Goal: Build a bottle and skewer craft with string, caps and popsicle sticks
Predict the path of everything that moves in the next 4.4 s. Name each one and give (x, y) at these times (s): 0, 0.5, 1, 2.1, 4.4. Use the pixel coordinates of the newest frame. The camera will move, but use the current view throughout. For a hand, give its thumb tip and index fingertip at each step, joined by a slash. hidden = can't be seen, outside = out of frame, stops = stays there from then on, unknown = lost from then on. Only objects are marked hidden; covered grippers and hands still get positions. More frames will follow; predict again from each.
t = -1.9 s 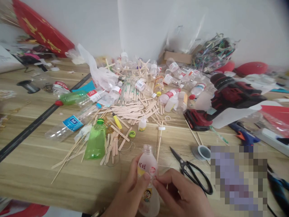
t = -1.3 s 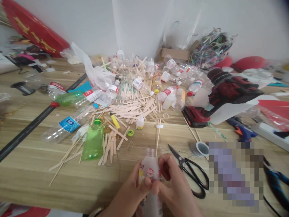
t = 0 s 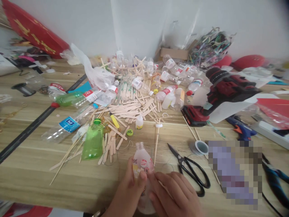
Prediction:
thin string: (164, 165) hidden hidden hidden (161, 174)
left hand: (143, 165)/(141, 156) (141, 161)/(144, 159) (143, 160)/(144, 157) (146, 161)/(146, 157) (143, 172)/(140, 155)
right hand: (153, 190)/(147, 176) (157, 203)/(148, 168) outside/(146, 174) outside/(145, 172) (156, 216)/(145, 191)

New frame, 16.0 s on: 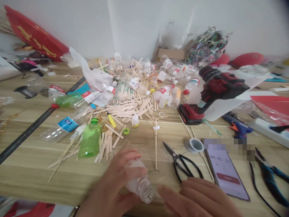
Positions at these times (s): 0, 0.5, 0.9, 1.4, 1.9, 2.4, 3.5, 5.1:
small frosted bottle with cartoon label: (138, 178) (141, 179) (142, 178) (140, 167) (140, 172) (140, 182) (145, 216) (153, 216)
thin string: (161, 179) (165, 192) (163, 189) (162, 191) (180, 209) (182, 216) hidden (172, 191)
left hand: (140, 192)/(147, 175) (143, 193)/(151, 180) (148, 196)/(153, 174) (163, 163)/(160, 156) (165, 160)/(154, 163) (168, 172)/(156, 175) (173, 210)/(165, 201) (149, 216)/(155, 180)

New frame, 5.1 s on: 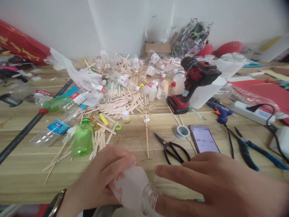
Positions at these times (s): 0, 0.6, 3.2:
small frosted bottle with cartoon label: (133, 189) (136, 180) (126, 147)
thin string: (153, 169) (159, 165) hidden
left hand: (134, 192)/(137, 162) (137, 183)/(140, 155) (121, 147)/(126, 141)
right hand: (175, 206)/(155, 201) (186, 182)/(169, 176) (126, 84)/(126, 79)

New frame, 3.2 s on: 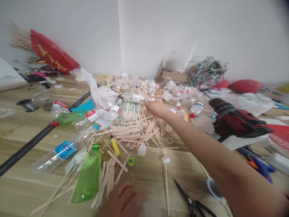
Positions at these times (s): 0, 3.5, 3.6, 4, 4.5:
small frosted bottle with cartoon label: (145, 209) outside outside outside (173, 204)
left hand: (139, 207)/(145, 197) outside/(169, 209) outside/(168, 208) outside/(165, 203) outside/(162, 186)

